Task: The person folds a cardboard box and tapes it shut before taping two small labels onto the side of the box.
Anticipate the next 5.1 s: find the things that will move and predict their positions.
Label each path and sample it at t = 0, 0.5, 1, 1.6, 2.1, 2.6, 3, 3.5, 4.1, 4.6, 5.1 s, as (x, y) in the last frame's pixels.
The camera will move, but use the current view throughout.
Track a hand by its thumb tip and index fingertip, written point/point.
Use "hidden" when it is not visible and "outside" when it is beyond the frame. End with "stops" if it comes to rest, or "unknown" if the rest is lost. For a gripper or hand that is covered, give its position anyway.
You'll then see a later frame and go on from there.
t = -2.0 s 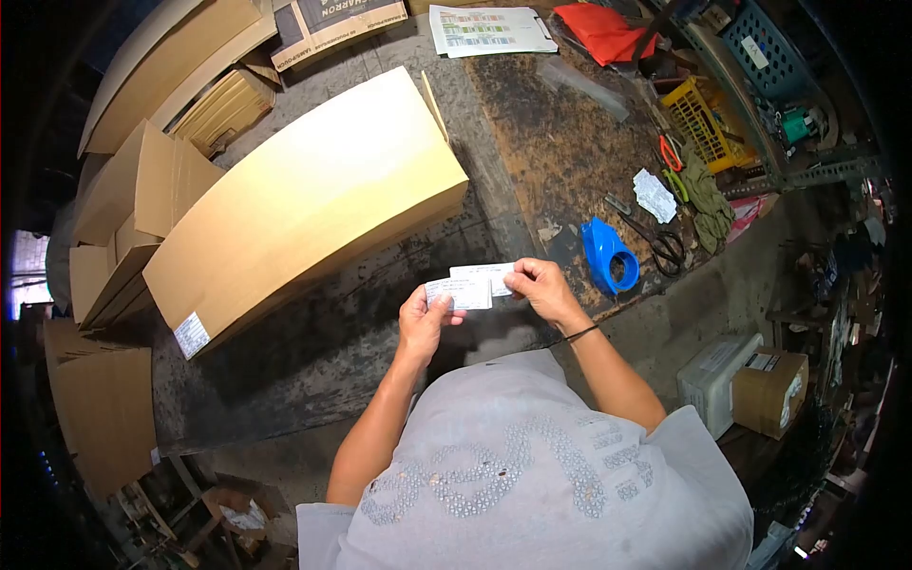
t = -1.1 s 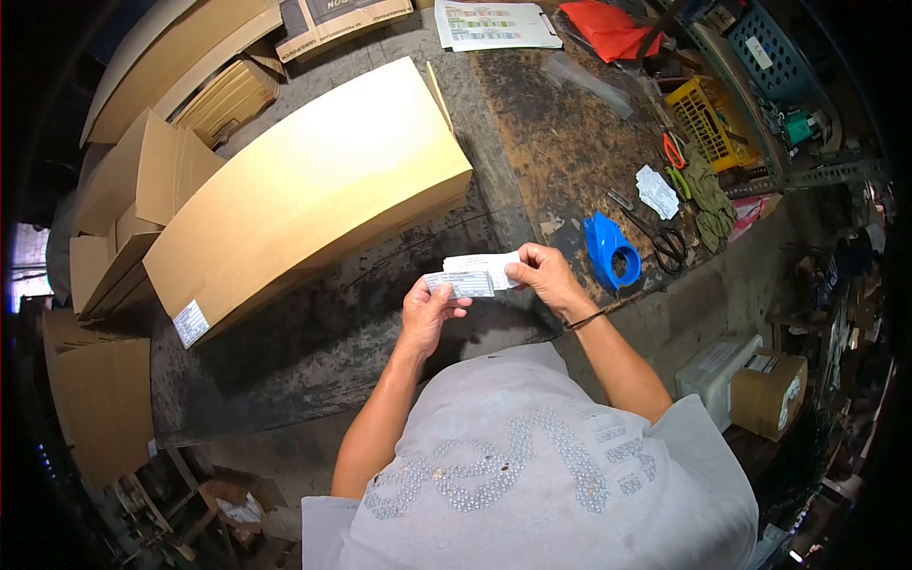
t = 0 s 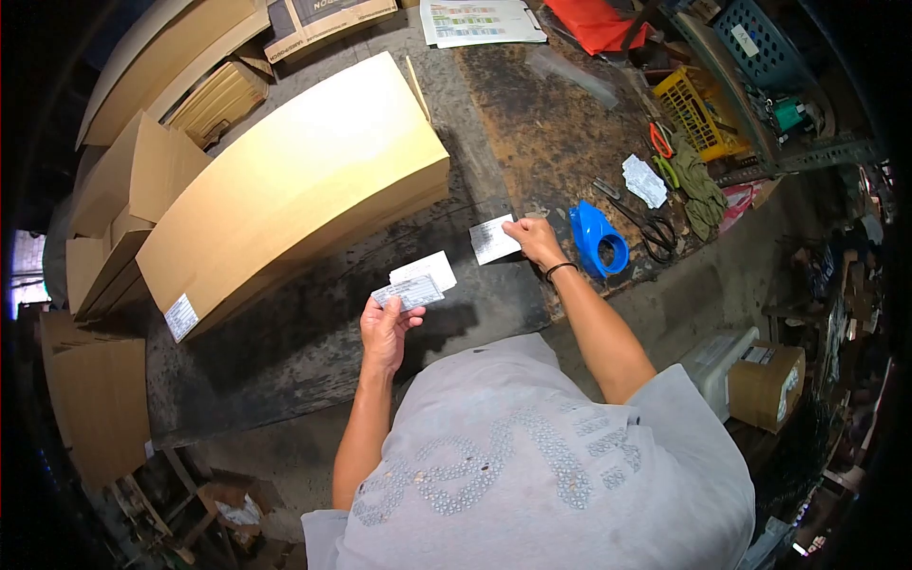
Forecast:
stack of white labels: (413, 288) (441, 279) (449, 296) (527, 174) (532, 142) stops
white printed label: (494, 239) (493, 235) (493, 235) (493, 235) (493, 235) (489, 229) (507, 228) (365, 360) (378, 339) stops
blue tape dispenser: (598, 238) (598, 238) (598, 238) (598, 238) (598, 238) (598, 238) (598, 238) (598, 238) (590, 236) (575, 242) (418, 405)
left hand: (394, 295)/(399, 288) (426, 284)/(420, 270) (438, 308)/(429, 291) (401, 287)/(383, 274) (349, 244)/(323, 237) (471, 321)/(447, 286) (265, 454)/(260, 468) (343, 374)/(344, 371) (364, 344)/(364, 351) (343, 375)/(346, 382) (366, 417)/(361, 345)
right hand: (503, 226)/(514, 239) (462, 280)/(460, 262) (474, 301)/(464, 281) (538, 175)/(534, 165) (510, 177)/(507, 160) (505, 227)/(506, 211) (515, 219)/(515, 213) (363, 352)/(372, 346) (587, 245)/(611, 216) (573, 263)/(592, 221) (461, 427)/(409, 382)

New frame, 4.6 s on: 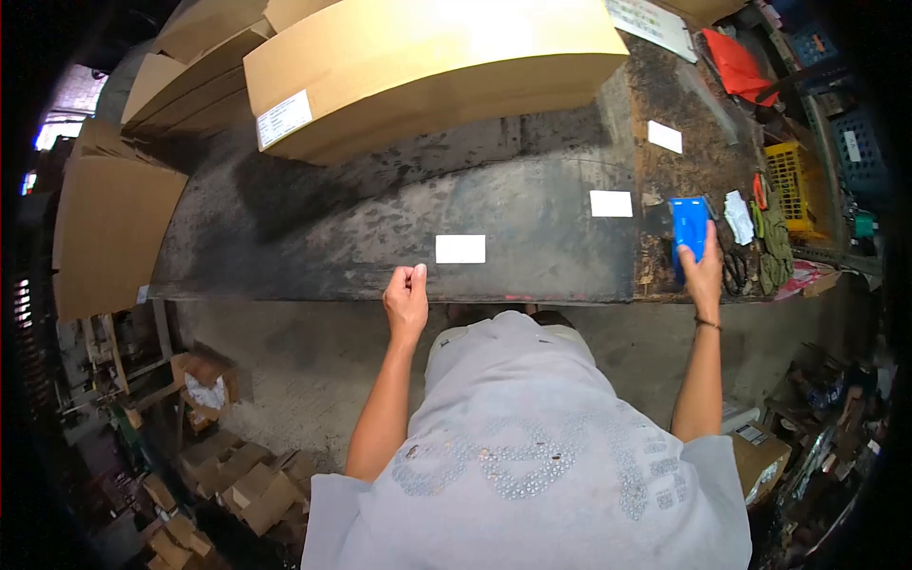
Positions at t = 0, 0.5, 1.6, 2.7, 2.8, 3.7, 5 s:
blue tape dispenser: (690, 231) (563, 296) (631, 400) (694, 247) stops
strip of clear tape: hidden hidden (454, 317) (656, 232) (660, 211) (444, 179) (461, 245)
left hand: (422, 265)/(419, 276) (511, 286)/(515, 215) (374, 248)/(379, 263) (647, 216)/(641, 204) (643, 199)/(642, 186) (380, 165)/(376, 157) (422, 258)/(405, 233)
right hand: (682, 248)/(707, 220) (582, 342)/(573, 264) (644, 452)/(648, 376) (674, 220)/(670, 182) (664, 222)/(639, 168) (525, 186)/(529, 186) (501, 257)/(511, 238)

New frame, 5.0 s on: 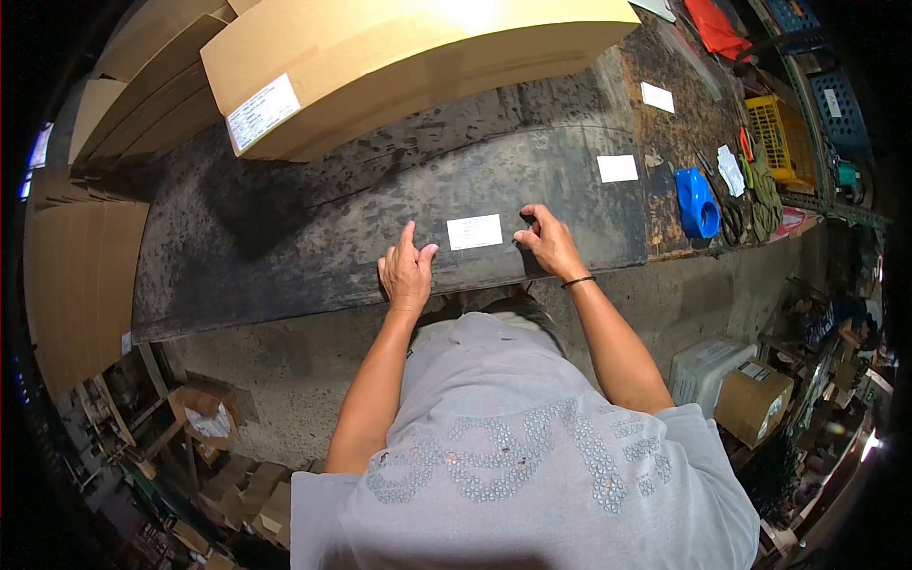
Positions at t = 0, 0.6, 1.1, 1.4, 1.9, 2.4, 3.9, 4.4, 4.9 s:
blue tape dispenser: (697, 202) (697, 202) (697, 202) (697, 202) (696, 199) (641, 251) (696, 372) (718, 350) (706, 195)
strip of clear tape: hidden hidden hidden hidden hidden hidden (574, 325) (611, 290) (756, 276)
left hand: (434, 248)/(411, 224) (433, 246)/(412, 223) (434, 247)/(414, 225) (387, 259)/(371, 245) (401, 269)/(395, 281) (601, 267)/(579, 182) (469, 268)/(469, 281) (578, 251)/(572, 262) (748, 268)/(751, 265)
right hand: (519, 236)/(526, 214) (517, 235)/(526, 213) (516, 235)/(526, 211) (598, 224)/(613, 202) (677, 209)/(707, 185) (648, 289)/(659, 222) (713, 419)/(715, 350) (729, 380)/(739, 321) (693, 205)/(715, 185)

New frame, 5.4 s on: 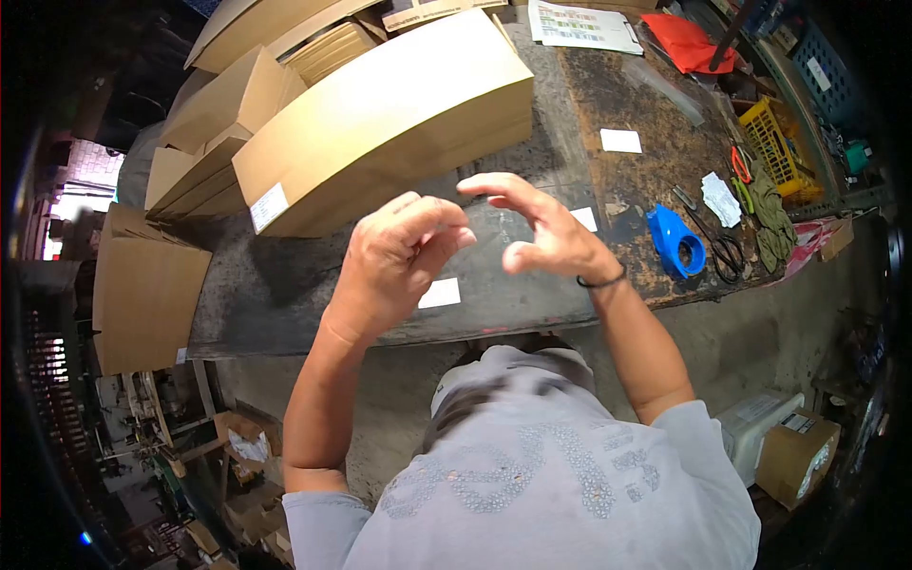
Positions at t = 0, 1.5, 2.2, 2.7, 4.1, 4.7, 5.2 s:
strip of clear tape: (492, 235) (404, 261) (436, 297) stops
left hand: (458, 238)/(450, 227) (362, 260)/(359, 253) (404, 288)/(389, 269) (406, 289)/(392, 271) (446, 323)/(439, 284) (480, 346)/(471, 303) (397, 314)/(385, 290)
right hand: (503, 253)/(481, 185) (446, 249)/(456, 246) (467, 278)/(479, 266) (467, 277)/(479, 263) (467, 277)/(476, 262) (469, 277)/(479, 265) (467, 278)/(475, 273)

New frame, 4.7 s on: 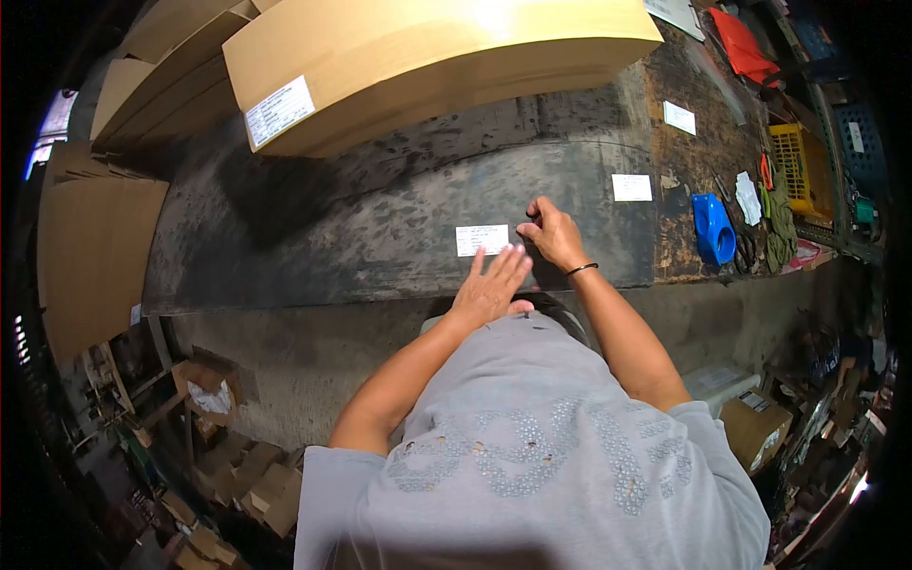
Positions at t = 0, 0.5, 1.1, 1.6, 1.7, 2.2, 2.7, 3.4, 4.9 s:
white printed label: (482, 239) (482, 239) (509, 261) (539, 286) (543, 305) (538, 314) (434, 214) (334, 131) (336, 116)
strip of clear tape: (482, 232) (483, 234) (564, 255) (563, 301) (571, 324) (559, 347) (378, 228) (276, 117) (279, 101)
strip of clear tape: (484, 248) (486, 252) (563, 264) (556, 331) (564, 355) (561, 383) (388, 264) (276, 144) (282, 123)
left hand: (530, 306)/(523, 257) (451, 269)/(438, 238) (555, 263)/(553, 231) (569, 322)/(557, 298) (577, 348)/(566, 324) (523, 380)/(511, 359) (313, 256)/(306, 250) (227, 157)/(229, 158) (230, 137)/(235, 142)
right hand: (522, 227)/(535, 215) (528, 230)/(537, 225) (586, 263)/(595, 247) (670, 298)/(672, 260) (664, 346)/(655, 278) (629, 359)/(640, 343) (475, 220)/(497, 218) (326, 83)/(344, 78) (330, 66)/(345, 40)

